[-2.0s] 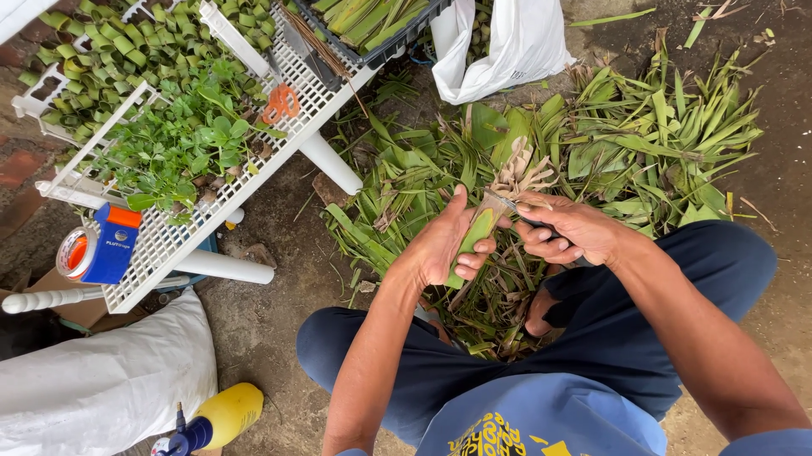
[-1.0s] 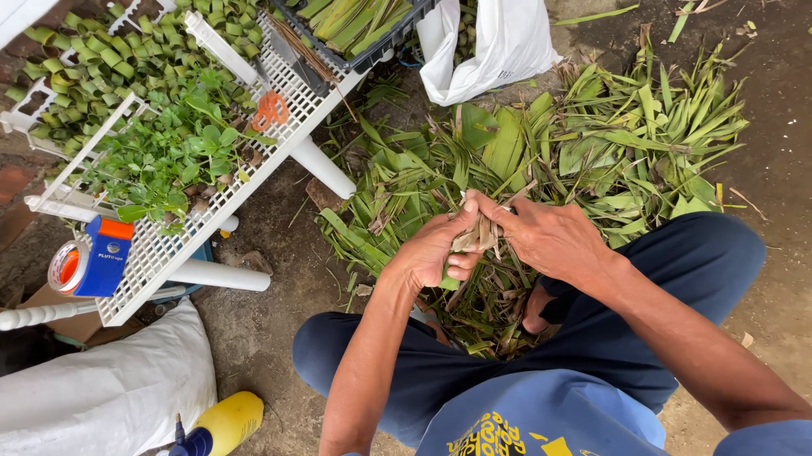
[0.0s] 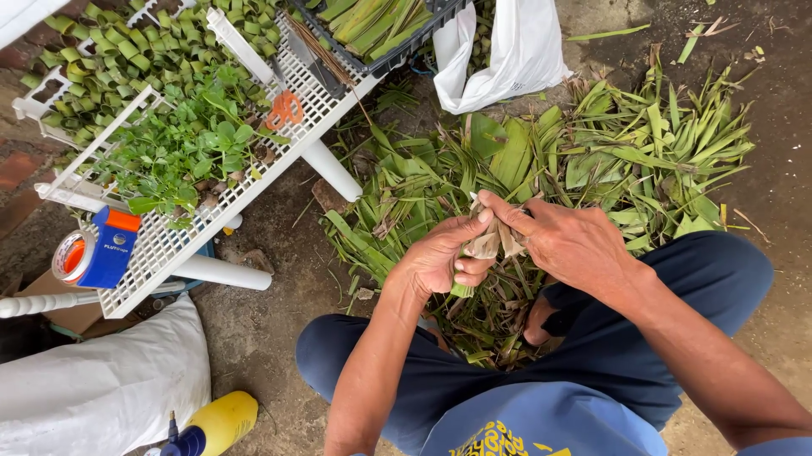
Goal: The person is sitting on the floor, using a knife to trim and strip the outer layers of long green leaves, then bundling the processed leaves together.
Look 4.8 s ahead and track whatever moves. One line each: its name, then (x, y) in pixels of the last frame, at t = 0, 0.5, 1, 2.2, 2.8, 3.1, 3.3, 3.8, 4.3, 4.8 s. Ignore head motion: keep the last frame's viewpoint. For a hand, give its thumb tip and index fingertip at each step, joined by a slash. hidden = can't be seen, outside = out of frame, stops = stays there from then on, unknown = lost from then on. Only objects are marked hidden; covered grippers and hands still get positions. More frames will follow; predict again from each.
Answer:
small black-handled knife: hidden (527, 221) (562, 235) (688, 218) (575, 256) (573, 237) (569, 239) (559, 243) (548, 221) (538, 244)
stacked bundle of green leaf strips with dry ends: (480, 248) (485, 248) (510, 259) (516, 248) (520, 246) (520, 248) (520, 246) (518, 245) (512, 234) (508, 248)
left hand: (487, 214)/(484, 238) (503, 232)/(501, 252) (534, 255)/(530, 270) (541, 276)/(538, 227) (539, 247)/(562, 230) (541, 246)/(563, 234) (538, 245)/(564, 234) (531, 248)/(548, 246) (519, 243)/(535, 228) (525, 258)/(536, 233)
right hand: (526, 235)/(484, 191) (528, 234)/(506, 170) (565, 245)/(549, 173) (664, 237)/(664, 183) (592, 257)/(557, 206) (589, 245)/(553, 208) (599, 223)/(574, 174) (570, 241)/(529, 209) (559, 224)/(532, 184) (551, 248)/(507, 222)

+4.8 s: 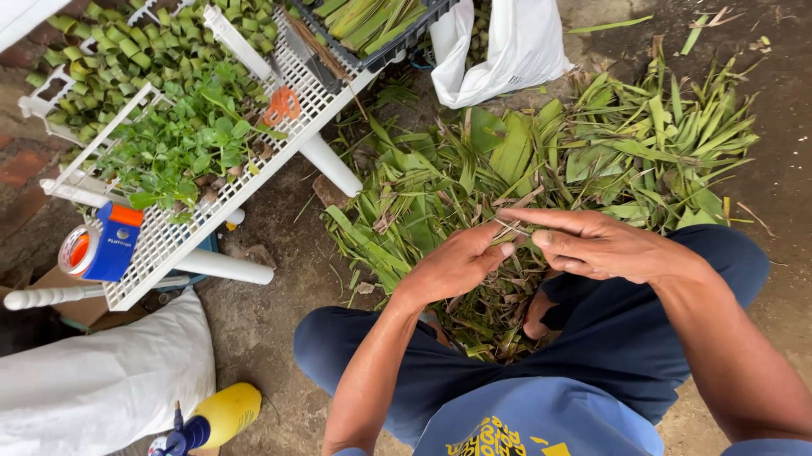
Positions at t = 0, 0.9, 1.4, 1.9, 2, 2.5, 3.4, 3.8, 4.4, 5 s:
small black-handled knife: (525, 234) (531, 211) (524, 209) (535, 208) (541, 199) (559, 177) (560, 167) (552, 172) (622, 133) (620, 195)
stacked bundle of green leaf strips with dry ends: (497, 238) (480, 223) (440, 206) (466, 194) (469, 188) (477, 175) (476, 192) (475, 212) (403, 114) outside
left hand: (513, 248)/(525, 224) (494, 228)/(512, 230) (437, 183)/(452, 168) (458, 175)/(463, 167) (452, 176)/(466, 164) (419, 174)/(437, 162) (419, 155)/(462, 177) (420, 158)/(471, 199) (412, 121)/(418, 109) outside
right hand: (537, 238)/(496, 213) (537, 219)/(502, 184) (532, 205)/(509, 193) (496, 216)/(492, 211) (500, 207)/(496, 200) (514, 188)/(513, 177) (531, 192)/(523, 173) (519, 204)/(507, 189) (588, 138)/(580, 142) (600, 197)/(609, 194)

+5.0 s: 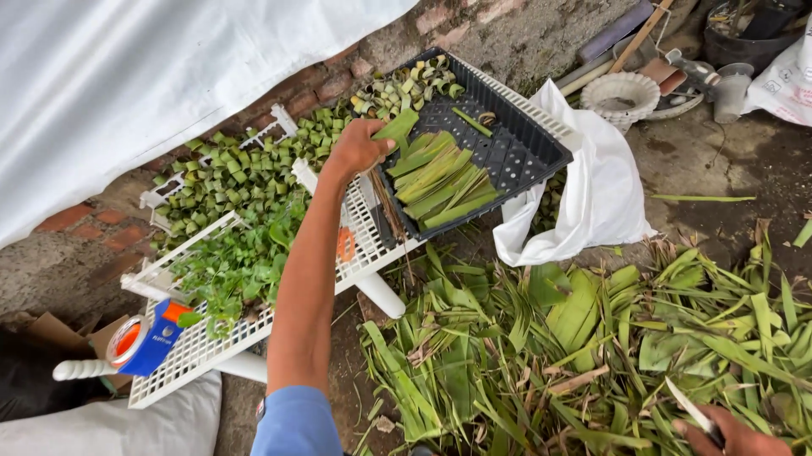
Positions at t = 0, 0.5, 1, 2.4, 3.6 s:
small black-handled knife: (705, 424) hidden hidden (350, 221) (350, 221)
left hand: (394, 144)/(383, 125) (409, 135)/(403, 124) (400, 147)/(392, 135) (333, 335)/(335, 338) (412, 403)/(400, 382)

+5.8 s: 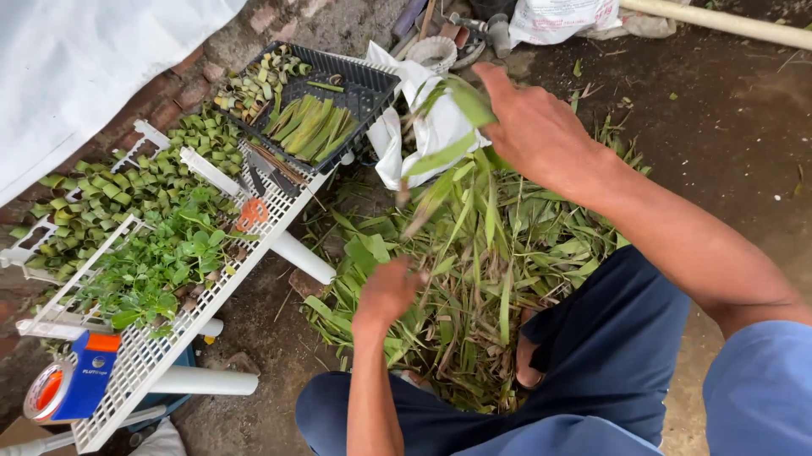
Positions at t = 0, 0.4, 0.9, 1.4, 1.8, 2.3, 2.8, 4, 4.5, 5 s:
long tattered banana leaf: (463, 171) (464, 207) (454, 203) (408, 199) (382, 208) (404, 206) (422, 267) (429, 277) (433, 286) (423, 290)
left hand: (424, 273)/(418, 262) (479, 213)/(453, 176) (424, 224)/(435, 196) (334, 225)/(349, 192) (280, 213)/(275, 219) (319, 224)/(312, 210) (365, 330)/(361, 305) (433, 288)/(443, 299) (448, 302)/(443, 299) (439, 302)/(434, 296)
right hand: (499, 130)/(478, 77) (479, 156)/(445, 111) (499, 143)/(491, 118) (491, 152)/(487, 138) (528, 145)/(522, 156) (507, 128)/(513, 129) (536, 293)/(525, 265) (450, 283)/(450, 288) (450, 291)/(448, 286) (443, 292)/(438, 286)

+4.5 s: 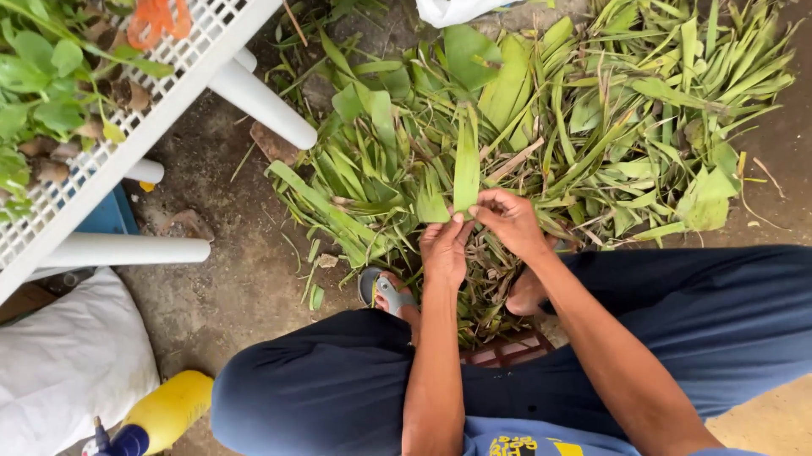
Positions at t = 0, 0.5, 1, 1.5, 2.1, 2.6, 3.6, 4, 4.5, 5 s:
long tattered banana leaf: (449, 196) (438, 206) (449, 200) (448, 200) (446, 199) (432, 201) (443, 200) (432, 211) (420, 218) (443, 204)
loose bunch of torn green leaf strips: hidden hidden hidden hidden hidden hidden (491, 169) (509, 166) (513, 162) (520, 187)
left hand: (461, 217)/(455, 210) (454, 223)/(448, 213) (464, 220)/(458, 213) (463, 221)/(456, 216) (469, 220)/(463, 210) (440, 220)/(436, 228) (450, 215)/(448, 222) (448, 223)/(444, 229) (423, 227)/(434, 235) (448, 224)/(452, 216)
right hand: (472, 211)/(471, 202) (465, 218)/(461, 208) (476, 216)/(475, 217) (475, 214)/(475, 215) (473, 209)/(474, 209) (637, 87)/(613, 93) (460, 198)/(464, 201) (493, 177)/(485, 171) (500, 167)/(500, 168) (508, 204)/(498, 193)

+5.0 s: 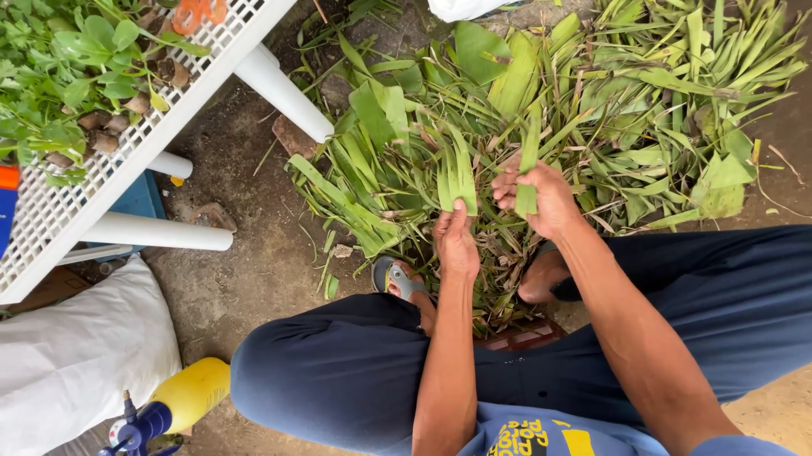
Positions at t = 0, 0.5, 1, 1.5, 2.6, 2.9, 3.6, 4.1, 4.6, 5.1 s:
long tattered banana leaf: (454, 184) (458, 181) (428, 188) (437, 186) (449, 175) (457, 175) (453, 183) (440, 180) (446, 172) (440, 181)
loose bunch of torn green leaf strips: (528, 162) (499, 149) (510, 149) (526, 133) (524, 145) (505, 141) (518, 150) (532, 148) (565, 125) (580, 151)
left hand: (459, 203)/(464, 195) (460, 200)/(463, 193) (437, 196)/(449, 187) (443, 204)/(454, 197) (446, 199)/(465, 207) (455, 199)/(473, 204) (450, 195)/(454, 200) (456, 196)/(454, 213) (461, 197)/(455, 202) (452, 203)/(451, 201)
right hand: (516, 179)/(507, 169) (471, 189)/(473, 180) (484, 185)/(485, 186) (497, 150)/(502, 153) (503, 153)/(478, 172) (468, 175)/(472, 175) (474, 181)/(477, 178) (486, 173)/(491, 173) (536, 144)/(535, 154) (548, 148)/(545, 161)

